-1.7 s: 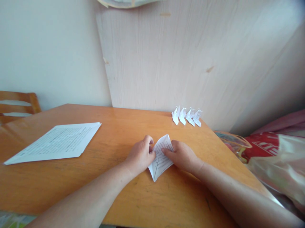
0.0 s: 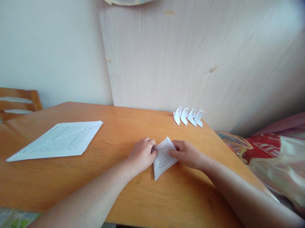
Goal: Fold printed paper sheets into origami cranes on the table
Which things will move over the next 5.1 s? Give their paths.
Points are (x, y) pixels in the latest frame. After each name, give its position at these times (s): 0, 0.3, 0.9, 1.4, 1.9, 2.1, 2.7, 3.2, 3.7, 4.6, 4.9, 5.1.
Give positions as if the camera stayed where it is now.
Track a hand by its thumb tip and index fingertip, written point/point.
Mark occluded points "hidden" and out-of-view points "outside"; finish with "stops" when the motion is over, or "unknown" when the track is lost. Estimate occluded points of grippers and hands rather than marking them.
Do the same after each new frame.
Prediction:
left hand: (155, 151)/(155, 152) (156, 151)/(156, 152) (160, 152)/(155, 152) (165, 156)/(153, 151) (165, 154)/(154, 149) (166, 155)/(154, 148) (167, 154)/(154, 151) (169, 154)/(156, 151) (169, 154)/(155, 151) (164, 153)/(155, 152) (158, 155)/(152, 152) (153, 152)/(152, 149)
right hand: (170, 153)/(171, 155) (180, 152)/(179, 155) (178, 160)/(174, 163) (175, 159)/(173, 162) (173, 157)/(174, 162) (173, 157)/(174, 162) (169, 155)/(175, 156) (170, 153)/(172, 155) (178, 152)/(177, 155) (170, 153)/(172, 156) stops

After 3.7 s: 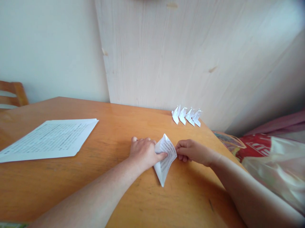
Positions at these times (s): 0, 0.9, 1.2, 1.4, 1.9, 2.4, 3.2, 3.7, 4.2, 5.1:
left hand: (169, 154)/(155, 151) (164, 153)/(154, 152) (158, 156)/(151, 152) (153, 152)/(152, 149) (155, 148)/(154, 153) (163, 160)/(157, 153) (149, 154)/(161, 154) (150, 155)/(162, 156) (151, 155)/(162, 156) (155, 156)/(162, 156)
right hand: (178, 152)/(177, 155) (169, 153)/(172, 156) (169, 154)/(170, 155) (169, 154)/(170, 155) (171, 157)/(173, 160) (171, 154)/(173, 155) (177, 157)/(173, 154) (181, 157)/(175, 155) (185, 157)/(180, 156) (179, 151)/(177, 150)

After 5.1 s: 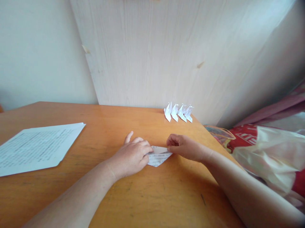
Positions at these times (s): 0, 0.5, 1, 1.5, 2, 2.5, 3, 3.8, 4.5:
left hand: (147, 156)/(154, 156) (147, 152)/(152, 151) (149, 154)/(155, 153) (152, 154)/(157, 155) (149, 154)/(153, 136) (147, 153)/(151, 150) (151, 165)/(150, 162) (155, 169)/(151, 168) (154, 171)/(158, 168)
right hand: (171, 149)/(169, 148) (173, 157)/(170, 157) (169, 169)/(167, 172) (163, 152)/(159, 153) (158, 147)/(155, 148) (155, 149)/(152, 151) stops

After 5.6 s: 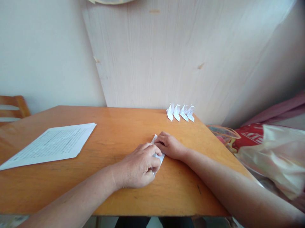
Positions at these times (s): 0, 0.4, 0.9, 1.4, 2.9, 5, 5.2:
partly folded printed paper: (158, 155) (155, 152) (154, 156) (151, 156) (161, 163) stops
left hand: (151, 169)/(153, 176) (145, 156)/(151, 157) (149, 167)/(155, 163) (136, 157)/(144, 152) (165, 157)/(161, 153) (166, 159)/(157, 147) (166, 159)/(157, 148)
right hand: (156, 144)/(155, 147) (157, 145)/(155, 147) (157, 147)/(151, 144) (161, 157)/(164, 157) (165, 137)/(166, 139) (166, 142)/(166, 143) (166, 141)/(167, 142)

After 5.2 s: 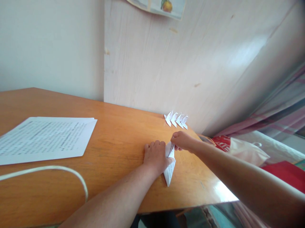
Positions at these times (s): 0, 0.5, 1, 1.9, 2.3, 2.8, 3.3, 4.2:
partly folded printed paper: (170, 163) (170, 162) (169, 161) (169, 164) (169, 165) (168, 165) (167, 163) (166, 157)
left hand: (173, 160)/(164, 150) (172, 160)/(165, 150) (172, 160)/(164, 149) (173, 159)/(174, 154) (173, 159)/(173, 155) (173, 159)/(173, 151) (169, 160)/(170, 147) (164, 155)/(164, 160)
right hand: (172, 143)/(174, 145) (172, 143)/(174, 145) (174, 138)/(172, 145) (166, 140)/(171, 144) (169, 140)/(170, 142) (171, 140)/(170, 141) (170, 144)/(166, 144) (183, 173)/(182, 178)

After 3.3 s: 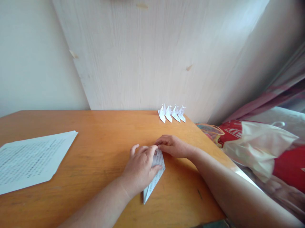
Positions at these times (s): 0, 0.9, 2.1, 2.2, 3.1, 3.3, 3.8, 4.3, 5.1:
partly folded printed paper: (156, 171) (152, 165) stops
left hand: (159, 166)/(159, 151) (150, 163)/(151, 167) (146, 164)/(153, 158) (146, 165)/(152, 161) (147, 173)/(154, 162) (149, 173)/(153, 165) (152, 173)/(154, 165) (148, 174)/(152, 165) (149, 173)/(152, 163)
right hand: (159, 147)/(154, 147) (172, 183)/(171, 190) (157, 158)/(154, 159) (157, 164)/(155, 164) (160, 177)/(162, 175) (163, 178)/(162, 178) (167, 180)/(167, 187) (162, 196)/(166, 195) (163, 187)/(167, 194)

